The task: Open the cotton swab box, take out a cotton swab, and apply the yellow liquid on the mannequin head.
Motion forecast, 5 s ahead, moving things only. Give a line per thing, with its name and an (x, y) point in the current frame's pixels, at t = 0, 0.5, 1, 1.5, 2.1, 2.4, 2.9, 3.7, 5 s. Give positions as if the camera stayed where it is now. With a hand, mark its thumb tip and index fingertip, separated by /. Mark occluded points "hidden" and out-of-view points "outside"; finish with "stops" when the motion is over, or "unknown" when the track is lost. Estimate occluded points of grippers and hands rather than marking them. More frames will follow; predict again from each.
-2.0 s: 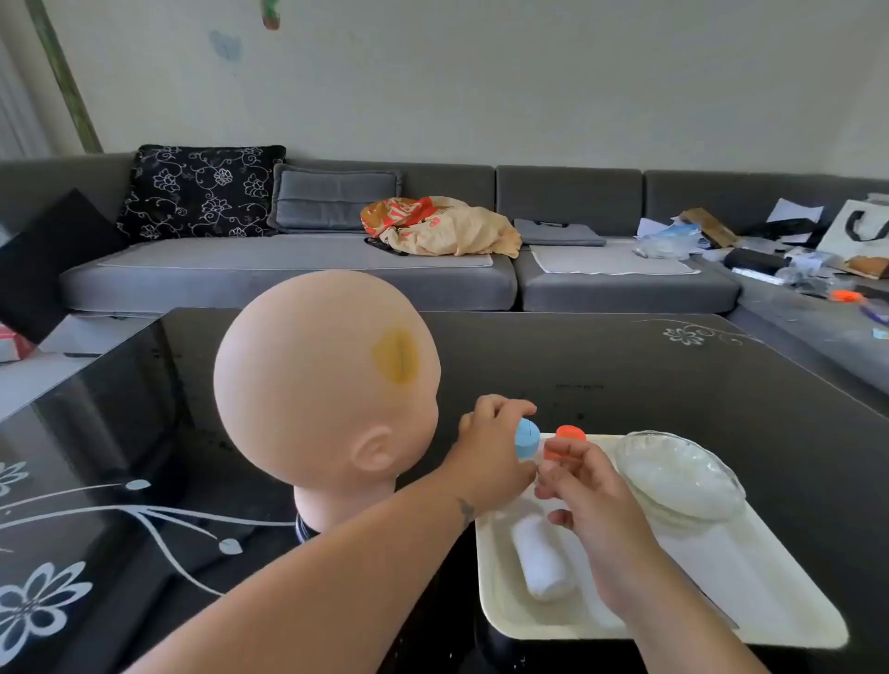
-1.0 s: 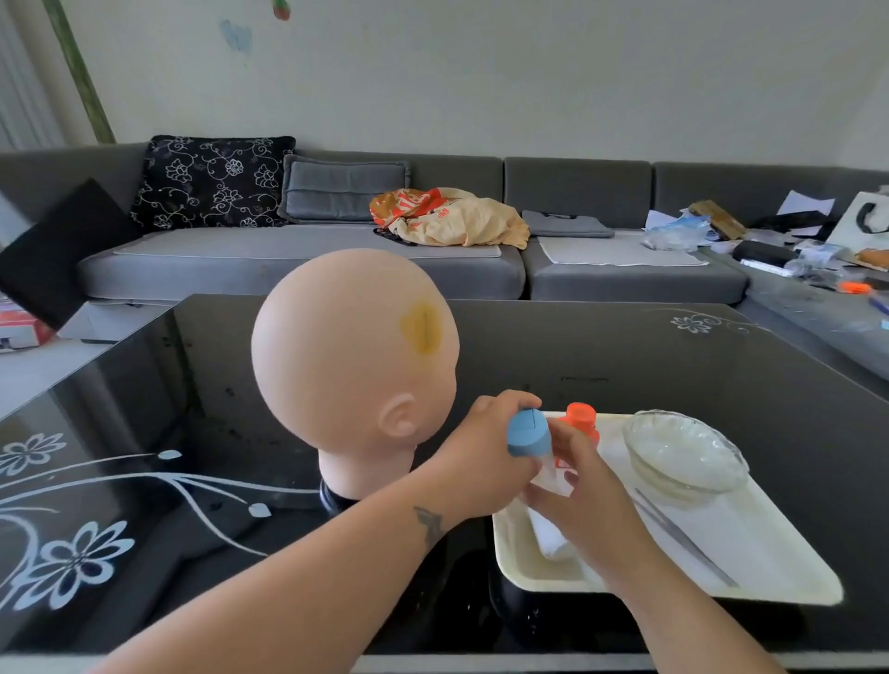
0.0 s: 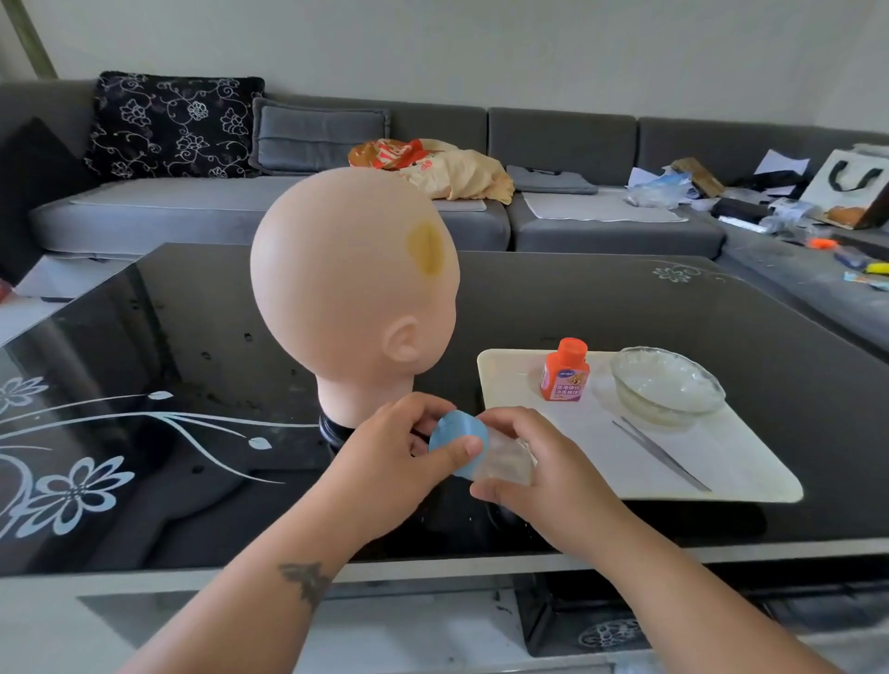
clear cotton swab container: (500, 459) (501, 464) (500, 468) (488, 461) (462, 463) (459, 470) (452, 473) stops
blue round lid: (457, 442) (455, 458) (454, 463) (427, 443) (370, 478) (368, 487) hidden hidden hidden
left hand: (482, 438)/(463, 414) (467, 480)/(472, 426) (461, 493)/(490, 420) (458, 435)/(437, 425) (393, 484)/(362, 461) (383, 495)/(368, 453) (468, 484)/(446, 415) (466, 478)/(451, 426) (467, 477)/(456, 436)
right hand: (468, 484)/(474, 425) (469, 491)/(469, 426) (467, 495)/(470, 428) (459, 491)/(472, 426) (443, 487)/(463, 427) (445, 483)/(467, 437) (436, 491)/(459, 438) (450, 444)/(450, 437) (436, 444)/(440, 436)

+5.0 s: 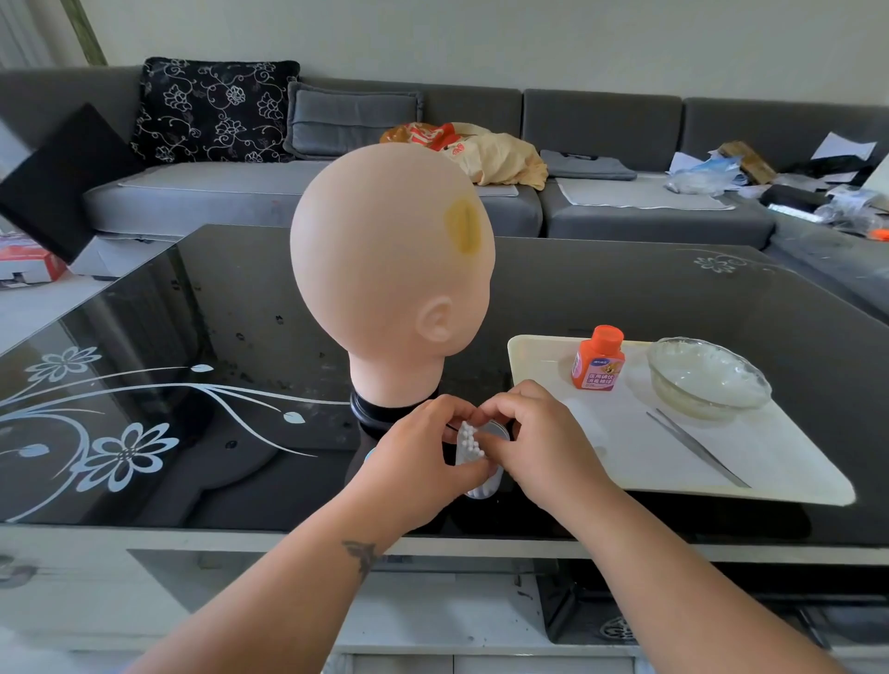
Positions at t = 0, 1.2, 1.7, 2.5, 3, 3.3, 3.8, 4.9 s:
single cotton swab: hidden (510, 336) (505, 255) (492, 216) (492, 242) (497, 251) (490, 229) (494, 245)
left hand: (497, 460)/(487, 419) (480, 329)/(476, 285) (439, 256)/(389, 149) (447, 252)/(388, 147) stops
right hand: (467, 426)/(471, 418) (543, 328)/(540, 323) (522, 288)/(520, 266) (501, 227)/(495, 216) (497, 250)/(490, 238) (498, 257)/(493, 246) (493, 240)/(491, 231) (493, 262)/(494, 251)

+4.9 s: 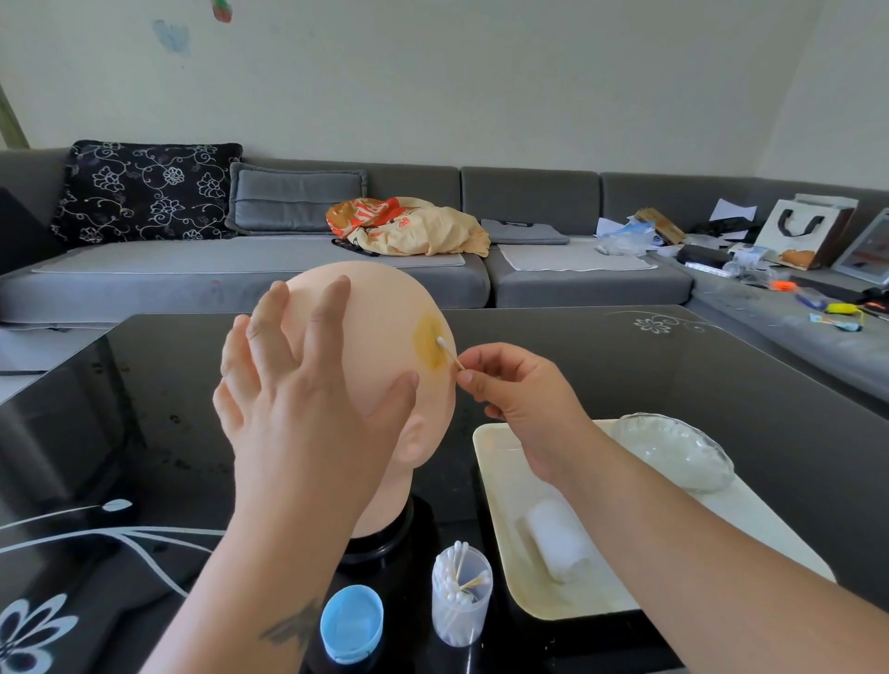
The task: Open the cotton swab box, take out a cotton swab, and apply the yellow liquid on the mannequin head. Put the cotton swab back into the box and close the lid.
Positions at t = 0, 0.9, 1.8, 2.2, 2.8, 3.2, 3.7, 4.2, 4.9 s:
clear cotton swab container: (461, 595) (461, 595) (471, 587) (498, 536) (499, 522) (520, 534) (533, 528) stops
blue round lid: (351, 624) (351, 624) (351, 624) (351, 624) (351, 624) (351, 624) (367, 624) (380, 624) (468, 551)
single cotton swab: (453, 357) (508, 394) (634, 422) (654, 429) hidden hidden hidden hidden hidden
left hand: (411, 377)/(339, 281) (446, 383)/(417, 322) (493, 603)/(482, 534) (518, 564)/(509, 495) (528, 554)/(499, 494) (557, 565)/(513, 499) (429, 645)/(415, 539) (369, 634)/(378, 565) (471, 534)/(438, 527)
right hand: (454, 374)/(454, 365) (512, 421)/(511, 412) (659, 451)/(649, 445) (682, 453)/(669, 443) (561, 544)/(555, 458) (505, 581)/(503, 491) (509, 560)/(513, 491) (512, 561)/(513, 491) (514, 550)/(514, 491)

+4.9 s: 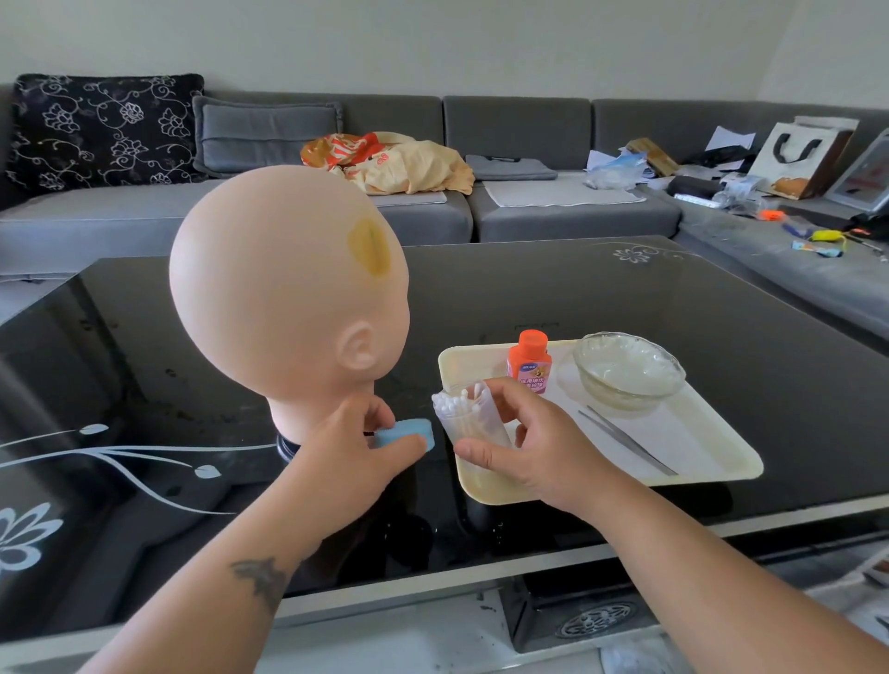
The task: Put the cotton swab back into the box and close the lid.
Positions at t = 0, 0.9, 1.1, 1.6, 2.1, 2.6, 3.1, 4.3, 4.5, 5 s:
clear cotton swab container: (472, 421) (479, 434) (479, 432) (484, 432) (489, 431) (485, 432) (483, 436) (493, 438) stops
blue round lid: (404, 435) (429, 418) (431, 420) (433, 422) (435, 422) (429, 425) (425, 435) (436, 429) (434, 430) (449, 418)
left hand: (421, 433)/(391, 429) (436, 408)/(429, 386) (435, 414)/(430, 388) (434, 420)/(434, 384) (437, 429)/(439, 382) (441, 462)/(442, 385) (436, 428)/(434, 400) (435, 432)/(440, 394) (434, 436)/(439, 395) (473, 427)/(444, 380)
right hand: (455, 440)/(461, 393) (447, 461)/(447, 402) (447, 461)/(444, 397) (452, 462)/(461, 403) (457, 454)/(459, 400) (453, 447)/(451, 403) (450, 465)/(453, 399) (463, 438)/(454, 407) (464, 436)/(452, 408) (433, 455)/(443, 385)

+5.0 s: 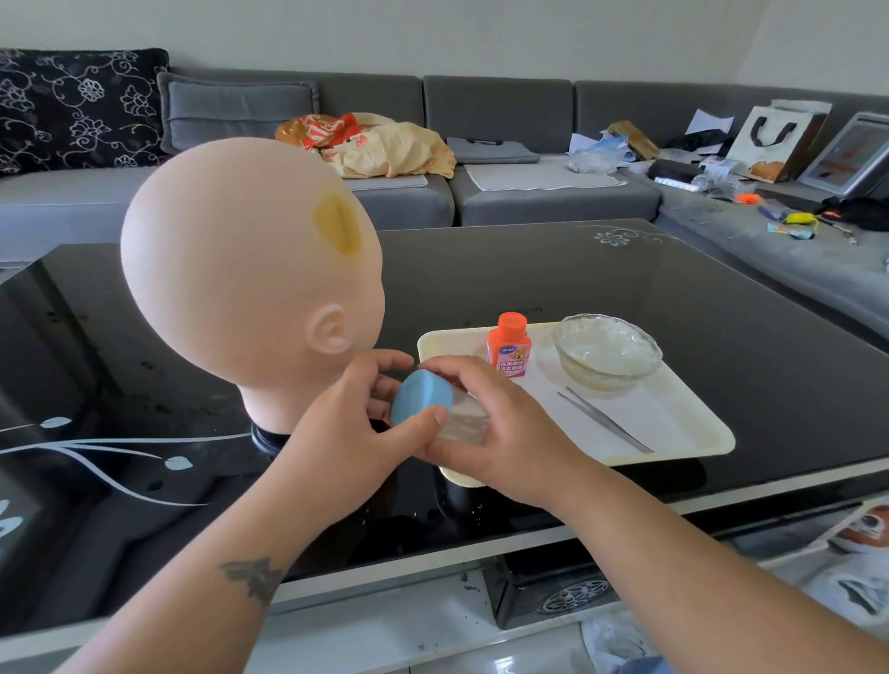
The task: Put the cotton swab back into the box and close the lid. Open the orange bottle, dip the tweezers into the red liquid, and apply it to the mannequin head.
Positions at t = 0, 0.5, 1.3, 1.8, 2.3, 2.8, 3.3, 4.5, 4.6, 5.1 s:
clear cotton swab container: (461, 418) (465, 357) stops
blue round lid: (421, 400) (486, 324) (464, 322) stops
orange bottle with pink label: (508, 352) (508, 352) (508, 352) (508, 352) (498, 347) (473, 355) (400, 419) (404, 422) stops
orange bottle cap: (513, 322) hidden hidden hidden (516, 322) (496, 321) (441, 386) (443, 404) stops
left hand: (448, 409)/(419, 363) (405, 381)/(406, 414) (421, 406)/(426, 409) (424, 414)/(433, 404) (425, 414)/(434, 404) (459, 428)/(432, 364) (458, 424)/(432, 393) (455, 439)/(433, 402) (455, 441)/(433, 405) (443, 433)/(427, 390)
right hand: (408, 438)/(418, 368) (464, 344)/(495, 307) (453, 330)/(470, 313) (472, 312)/(488, 307) (509, 321)/(513, 321) (484, 322)/(489, 310) (429, 386)/(432, 364) (442, 399)/(437, 387) (440, 402)/(432, 380) (443, 397)/(442, 379)

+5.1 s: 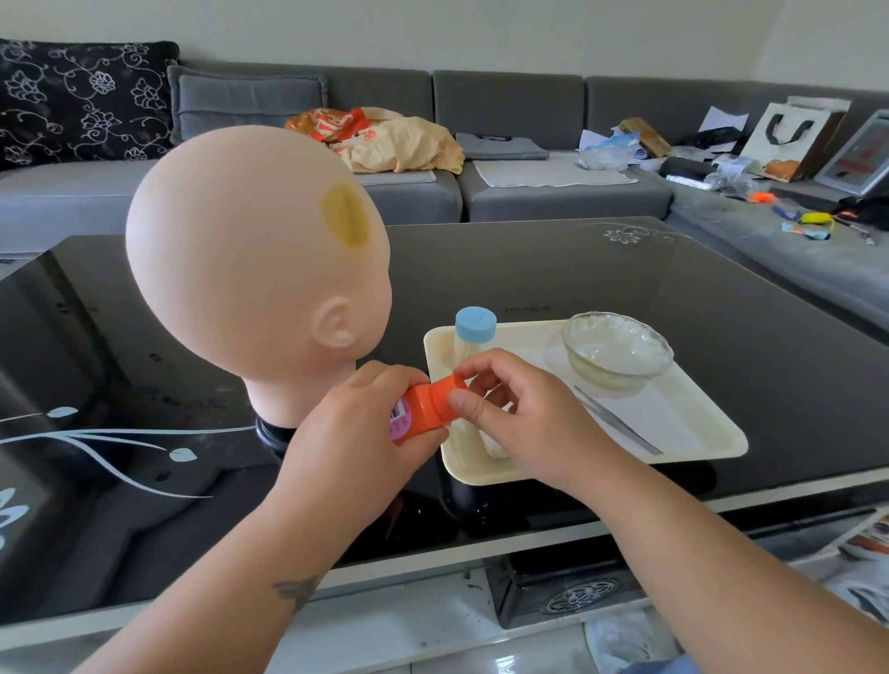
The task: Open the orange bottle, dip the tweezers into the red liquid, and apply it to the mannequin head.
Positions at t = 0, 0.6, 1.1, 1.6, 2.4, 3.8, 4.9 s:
orange bottle with pink label: (414, 411) (420, 415) (421, 416) (418, 418) (420, 465) (395, 415) (389, 402)
orange bottle cap: (450, 397) (457, 402) (461, 403) (464, 403) (461, 419) (578, 439) hidden
metal tweezers: (615, 421) (615, 421) (615, 421) (615, 421) (615, 421) (615, 421) (469, 386)
left hand: (449, 430)/(434, 386) (453, 437)/(442, 386) (454, 436)/(440, 387) (458, 438)/(441, 394) (463, 457)/(443, 429) (428, 419)/(405, 380) (409, 429)/(402, 378)
right hand: (450, 393)/(450, 375) (453, 390)/(451, 379) (448, 397)/(452, 372) (441, 415)/(445, 362) (469, 435)/(443, 408) (599, 397)/(609, 383) (504, 387)/(499, 378)

